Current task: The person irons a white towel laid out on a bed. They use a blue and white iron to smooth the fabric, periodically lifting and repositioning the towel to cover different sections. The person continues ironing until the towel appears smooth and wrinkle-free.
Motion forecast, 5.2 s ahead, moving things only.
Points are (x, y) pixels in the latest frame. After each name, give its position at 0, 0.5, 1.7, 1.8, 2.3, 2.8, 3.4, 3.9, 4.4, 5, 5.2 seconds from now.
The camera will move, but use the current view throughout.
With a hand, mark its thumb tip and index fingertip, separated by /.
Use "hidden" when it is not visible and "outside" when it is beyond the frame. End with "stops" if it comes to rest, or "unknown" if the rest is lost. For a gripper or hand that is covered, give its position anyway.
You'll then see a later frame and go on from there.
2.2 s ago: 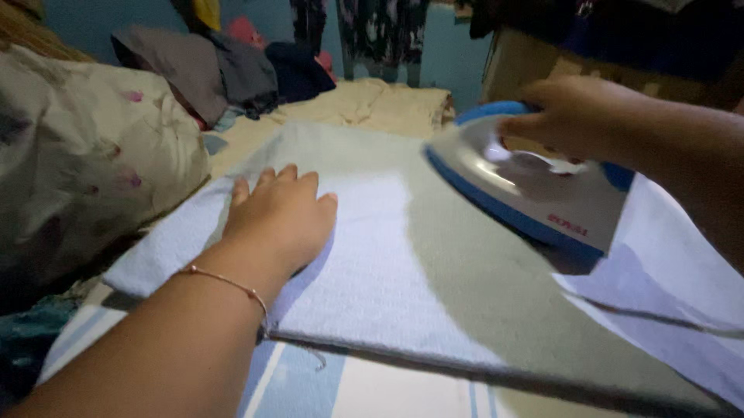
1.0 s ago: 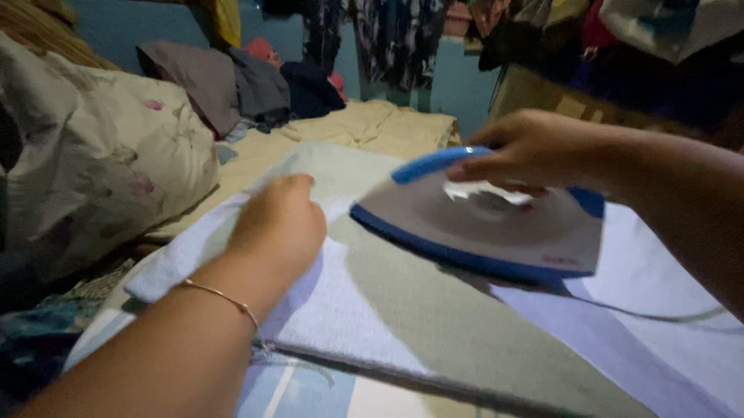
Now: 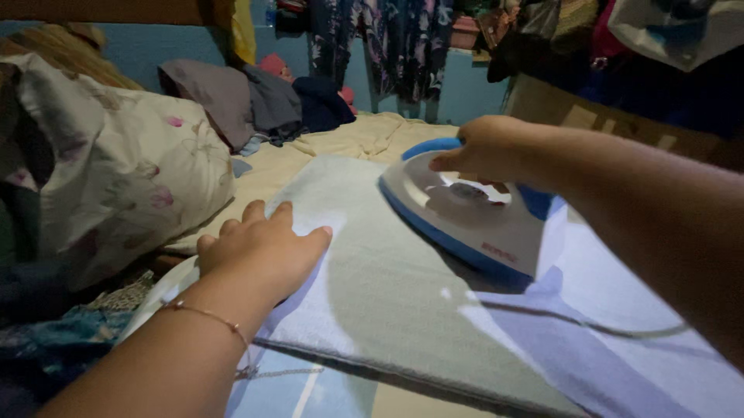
blue and white iron: (471, 215) (647, 250) (419, 222) (413, 221) (401, 214) (437, 218) (610, 257) (435, 220) (475, 227) (640, 251) (598, 252)
left hand: (322, 235)/(283, 209) (308, 232)/(271, 208) (260, 227)/(256, 207) (256, 230)/(248, 205) (269, 234)/(263, 232) (278, 234)/(274, 203) (296, 228)/(267, 205) (307, 229)/(281, 208) (305, 231)/(275, 206) (344, 215)/(313, 196) (407, 221)/(382, 200)
right hand: (434, 169)/(467, 175) (603, 199)/(646, 205) (394, 193)/(387, 164) (392, 199)/(382, 166) (369, 185)/(375, 164) (399, 190)/(414, 172) (576, 204)/(598, 218) (402, 181)/(408, 167) (438, 188)/(455, 174) (591, 199)/(607, 204) (555, 208)/(574, 205)

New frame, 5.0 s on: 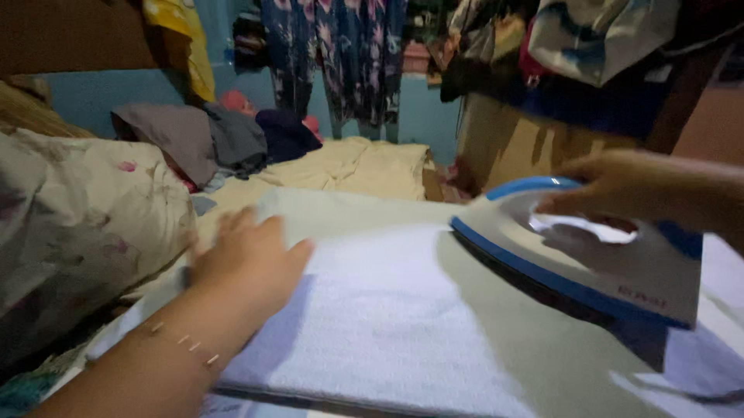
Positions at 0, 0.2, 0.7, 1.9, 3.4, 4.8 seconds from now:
blue and white iron: (587, 255) (549, 261) (612, 269) (577, 270) (598, 261) (598, 277)
left hand: (304, 247)/(274, 230) (367, 247)/(343, 228) (379, 265)/(351, 234) (374, 257)/(365, 206) (386, 252)/(382, 245) (385, 255)/(375, 221)
right hand: (537, 210)/(554, 213) (504, 222)/(523, 218) (569, 217)/(599, 212) (529, 216)/(556, 224) (547, 212)/(575, 224) (551, 234)/(572, 244)

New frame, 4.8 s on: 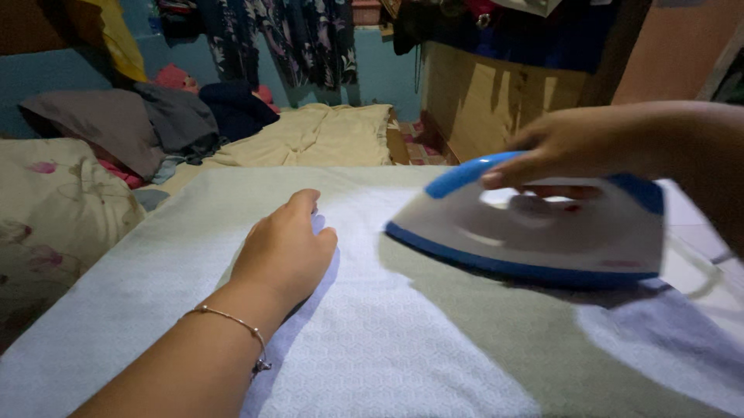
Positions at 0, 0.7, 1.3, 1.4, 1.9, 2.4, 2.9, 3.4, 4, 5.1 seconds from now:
blue and white iron: (535, 223) (530, 190) (394, 207) (395, 203) (553, 197) (456, 186) (640, 39) (696, 76) (677, 63) (677, 63)
white towel: (360, 296) (360, 296) (360, 296) (360, 296) (360, 296) (360, 296) (360, 296) (360, 296) (399, 269) (383, 263)
left hand: (324, 230)/(311, 196) (321, 233)/(306, 216) (281, 241)/(259, 217) (288, 244)/(254, 214) (289, 245)/(250, 217) (291, 242)/(255, 214) (399, 216)/(364, 189) (407, 226)/(374, 201) (206, 232)/(177, 232) (177, 203)/(150, 210)
right hand: (487, 185)/(511, 193) (488, 144)/(538, 157) (370, 178)/(388, 166) (372, 175)/(394, 143) (549, 169)/(574, 171) (478, 202)/(500, 196) (631, 88)/(667, 73) (639, 171)/(645, 179) (582, 223)/(603, 216) (609, 171)/(587, 166)

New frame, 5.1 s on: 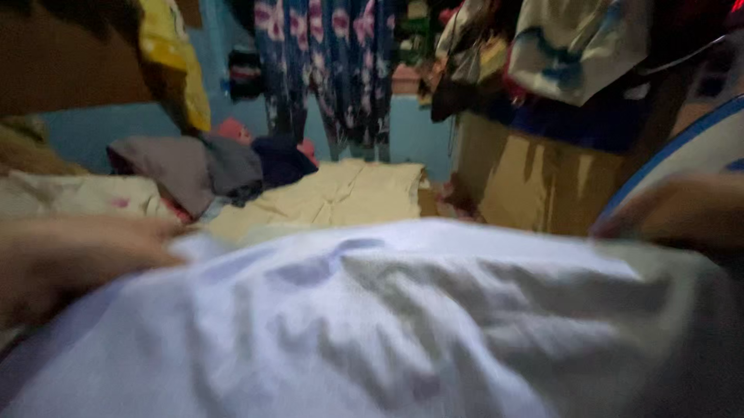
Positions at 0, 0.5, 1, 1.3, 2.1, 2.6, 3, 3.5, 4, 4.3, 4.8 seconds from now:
blue and white iron: (692, 157) (692, 157) (692, 157) (692, 157) (692, 157) (692, 157) (692, 157) (633, 187) (396, 287) (368, 277) (303, 276)
white towel: (389, 319) (388, 306) (386, 316) (380, 312) (408, 321) (409, 330) (417, 333) (401, 336) (361, 347) (344, 336) (347, 348)
left hand: (214, 245)/(191, 246) (222, 246)/(184, 265) (223, 255)/(212, 257) (221, 245)/(200, 251) (224, 287)/(204, 235) (223, 303)/(205, 272) (216, 302)/(195, 261) (219, 265)/(193, 270) (192, 277)/(219, 245) (204, 271)/(220, 241) (224, 264)/(232, 240)
right hand: (626, 256)/(605, 246) (639, 276)/(630, 276) (560, 264)/(564, 263) (548, 237)/(552, 227) (599, 306)/(588, 282) (626, 310)/(610, 299) (634, 284)/(645, 279) (629, 208)/(640, 200) (421, 243)/(409, 218) (409, 241)/(411, 215) (321, 248)/(331, 230)

